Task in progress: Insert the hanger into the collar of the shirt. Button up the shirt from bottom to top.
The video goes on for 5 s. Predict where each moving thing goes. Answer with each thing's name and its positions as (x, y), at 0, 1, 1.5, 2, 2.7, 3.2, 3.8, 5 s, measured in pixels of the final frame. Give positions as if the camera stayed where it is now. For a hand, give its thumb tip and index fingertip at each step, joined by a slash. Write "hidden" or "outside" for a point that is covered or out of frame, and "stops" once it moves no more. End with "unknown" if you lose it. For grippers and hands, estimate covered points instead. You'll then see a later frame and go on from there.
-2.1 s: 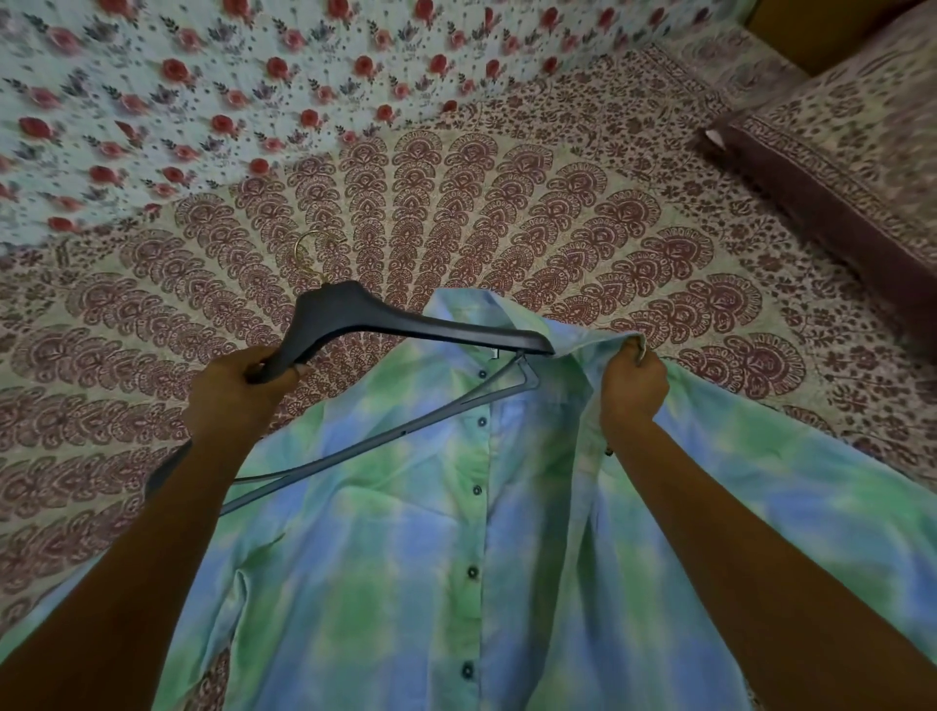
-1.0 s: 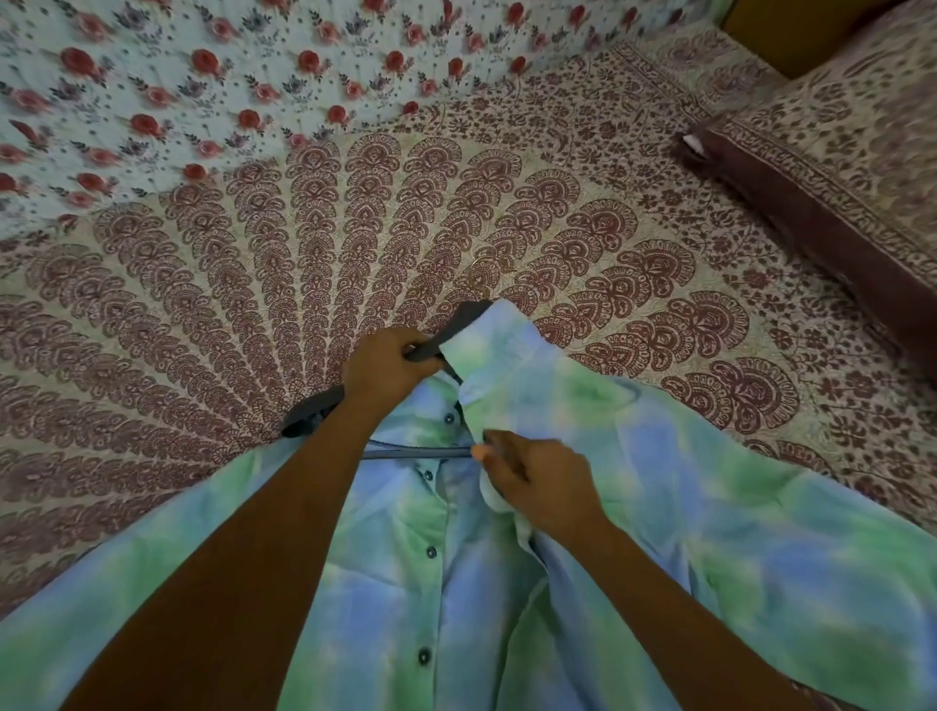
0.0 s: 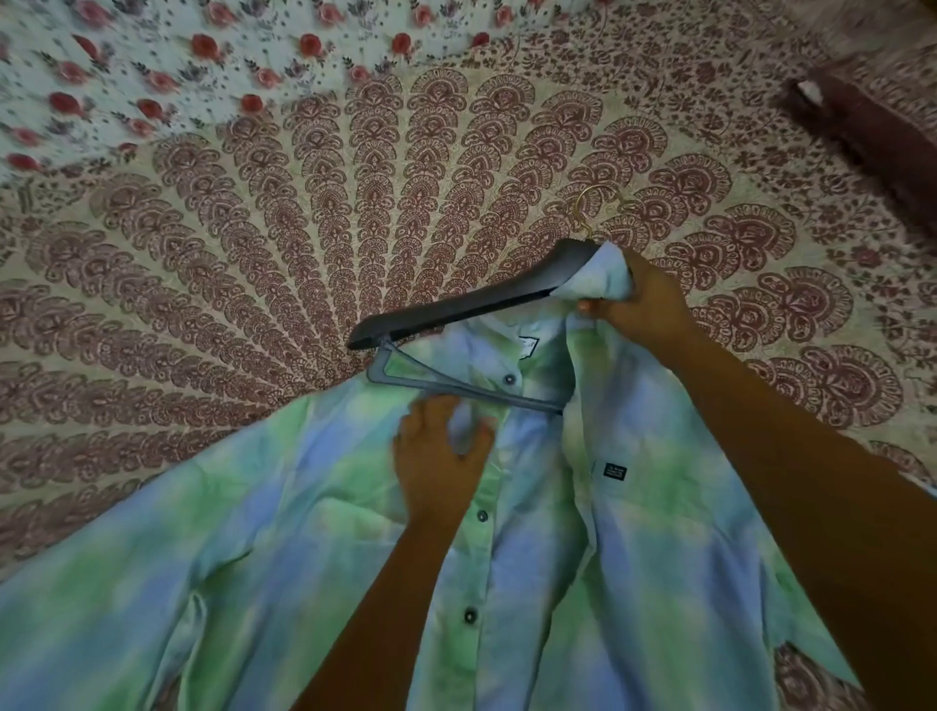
black clothes hanger: (549, 279) (556, 281) (538, 303) (530, 286) (518, 294) (518, 294) (518, 294) hidden
green and blue plaid shirt: (520, 564) (458, 578) (450, 571) (493, 555) (513, 549) (480, 596) (465, 638) outside
left hand: (486, 418)/(458, 415) (283, 344)/(290, 353) (270, 302)/(296, 310) (503, 505)/(528, 474) (494, 296)/(492, 304) (385, 497)/(414, 475) outside outside
right hand: (574, 305)/(600, 259) (590, 318)/(600, 277) (569, 329)/(594, 276) (571, 320)/(594, 272) (534, 395)/(552, 379) (539, 492)/(531, 468) outside outside

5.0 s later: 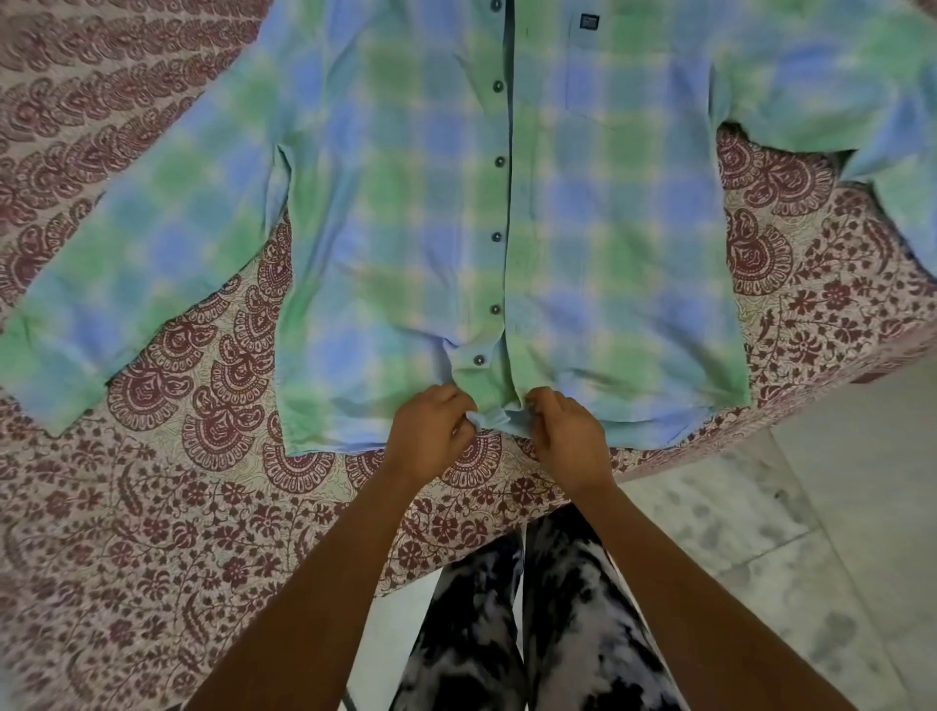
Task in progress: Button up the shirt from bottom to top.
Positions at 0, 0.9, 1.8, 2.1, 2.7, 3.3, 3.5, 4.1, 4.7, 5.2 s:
green and blue plaid shirt: (509, 173) (509, 178) (514, 179) (515, 184) stops
left hand: (468, 423)/(471, 421) (476, 445)/(482, 441) (497, 370)/(492, 370) (505, 350)/(507, 347) (513, 341)/(513, 335) (508, 344)/(512, 339) (517, 341)/(521, 336) (521, 343)/(524, 339) (512, 354)/(517, 343) (528, 337)/(526, 343)
right hand: (537, 415)/(532, 409) (532, 424)/(519, 420) (540, 389)/(536, 356) (536, 384)/(530, 348) (540, 362)/(533, 351) (546, 366)/(531, 349) (549, 368)/(529, 348) (544, 363)/(534, 342) (530, 352)/(531, 348) (532, 347)/(534, 348)

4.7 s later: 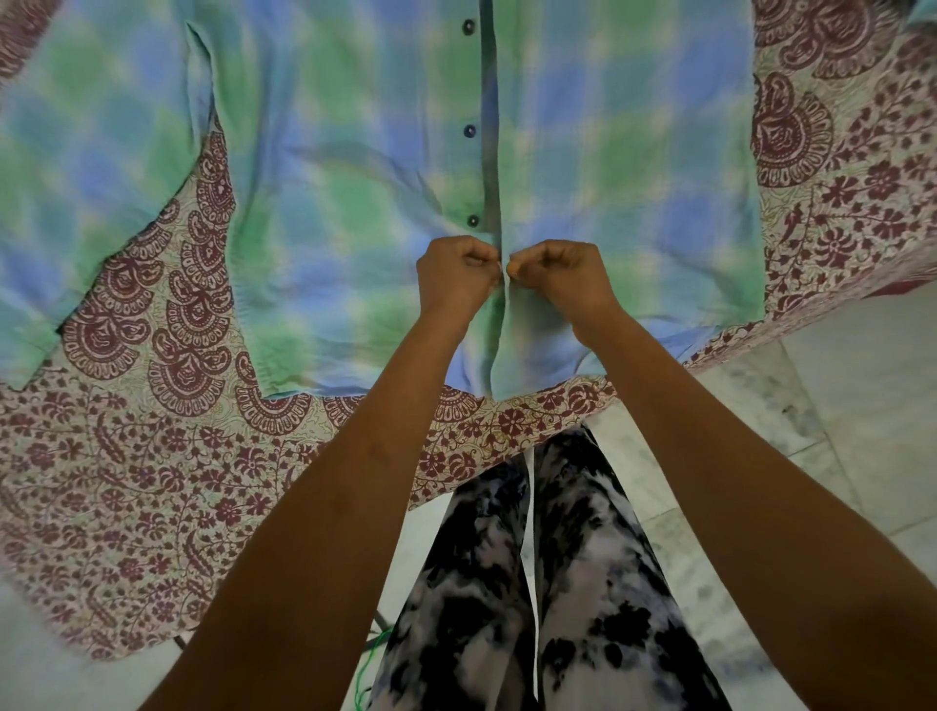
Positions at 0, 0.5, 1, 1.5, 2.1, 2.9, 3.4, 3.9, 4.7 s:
green and blue plaid shirt: (489, 59) (492, 53) (493, 57) (494, 57) (494, 54) (485, 25) stops
left hand: (492, 274)/(498, 261) (510, 254)/(508, 261) (503, 257)/(500, 254) (494, 263)/(495, 256) (503, 254)/(497, 249) (466, 223)/(468, 209) (460, 172)/(455, 169) (490, 180)/(488, 175) (484, 188)/(488, 177)
right hand: (513, 271)/(513, 266) (514, 265)/(517, 266) (521, 269)/(517, 266) (512, 273)/(514, 264) (515, 261)/(515, 261) (490, 195)/(504, 165) (481, 205)/(505, 171) (512, 199)/(506, 185) (508, 192)/(497, 186)

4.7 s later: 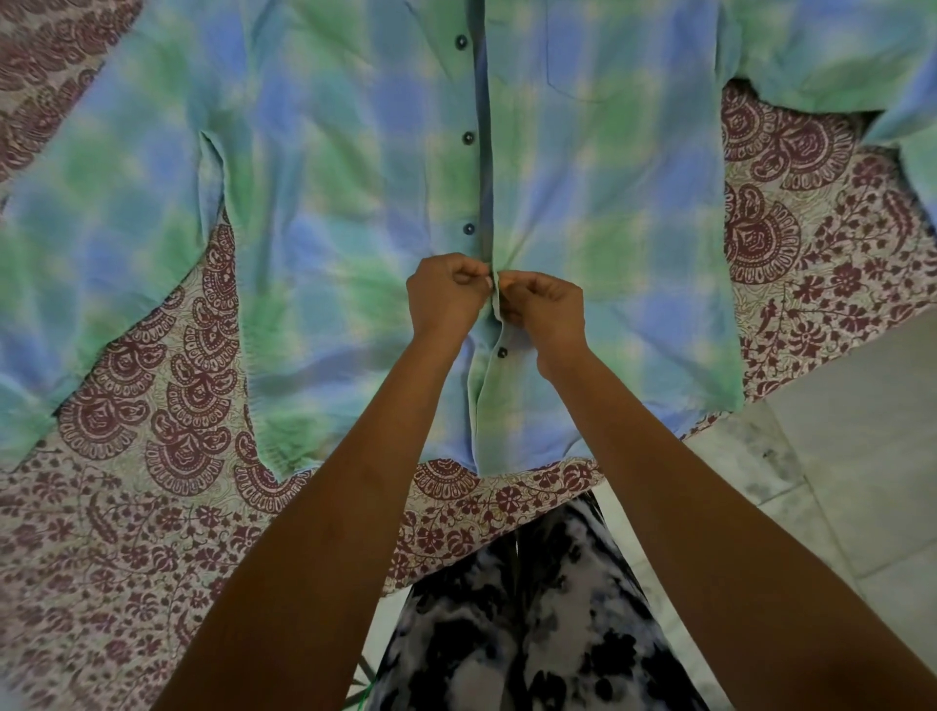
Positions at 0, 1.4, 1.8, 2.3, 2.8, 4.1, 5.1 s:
left hand: (483, 286)/(487, 274) (487, 271)/(485, 263) (489, 272)/(486, 265) (439, 230)/(450, 221) (463, 200)/(463, 203) (484, 177)/(488, 171) (497, 190)/(493, 189)
right hand: (506, 288)/(495, 283) (506, 276)/(500, 284) (510, 272)/(506, 278) (515, 236)/(515, 231) (488, 205)/(502, 185) (507, 193)/(499, 177) (498, 206)/(506, 201)

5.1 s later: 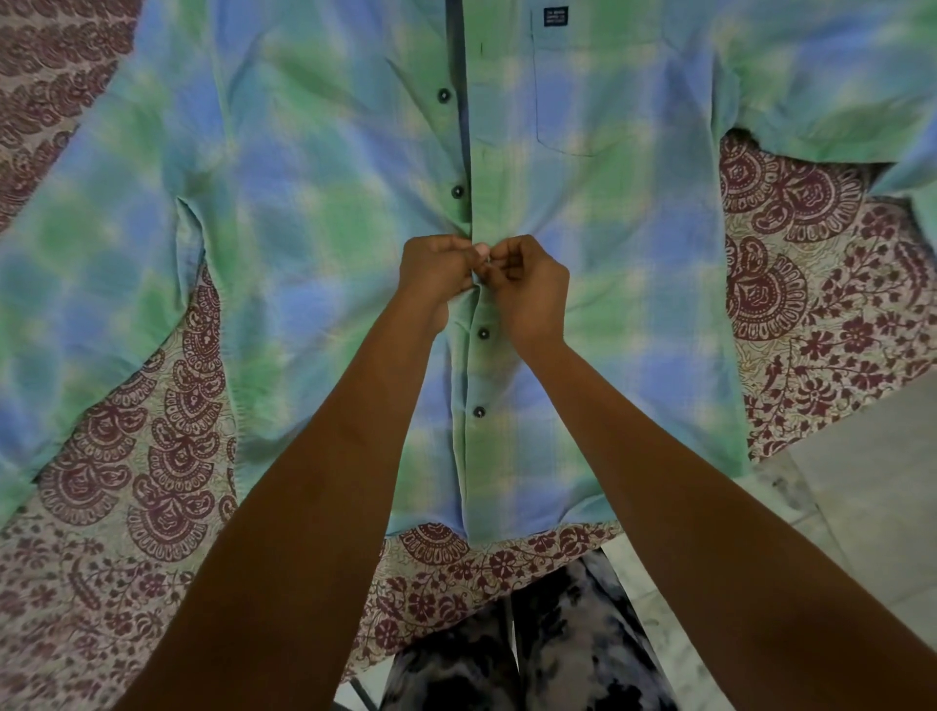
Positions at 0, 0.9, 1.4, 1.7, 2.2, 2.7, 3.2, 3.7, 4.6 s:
green and blue plaid shirt: (474, 202) (476, 200) (474, 198) (470, 200) (468, 186) (477, 176) stops
left hand: (484, 249)/(479, 250) (479, 250)/(477, 246) (469, 248)/(443, 223) (434, 192)/(452, 180) (441, 169)/(435, 168) (454, 141)/(458, 148) (471, 145)/(474, 147) (467, 154)/(474, 151) (477, 149)/(477, 143)
right hand: (486, 265)/(493, 261) (493, 256)/(488, 263) (506, 230)/(507, 250) (493, 179)/(485, 172) (475, 169)/(483, 160) (499, 170)/(492, 175) (490, 181)/(478, 163) (493, 170)/(482, 159) (482, 155)/(483, 158)

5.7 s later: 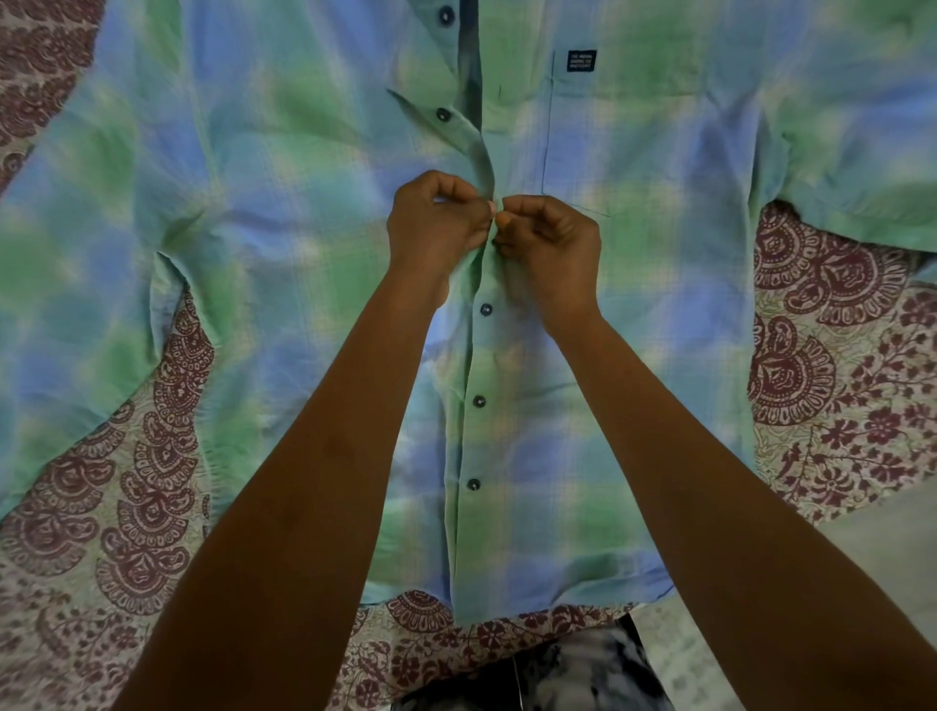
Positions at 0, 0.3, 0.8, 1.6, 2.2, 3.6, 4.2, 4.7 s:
green and blue plaid shirt: (488, 237) (489, 238) (484, 236) (486, 232) (484, 223) (489, 214) stops
left hand: (489, 210)/(477, 202) (485, 211)/(493, 196) (489, 194)/(487, 204) (478, 209)/(479, 200) (434, 133)/(446, 115) (484, 79)/(492, 67) (484, 92)/(490, 76) (491, 82)/(490, 75)
right hand: (502, 224)/(500, 215) (503, 220)/(502, 213) (490, 221)/(493, 221) (499, 217)/(494, 222) (498, 142)/(506, 122) (500, 112)/(497, 97) (515, 99)/(501, 96) (491, 100)/(492, 105)

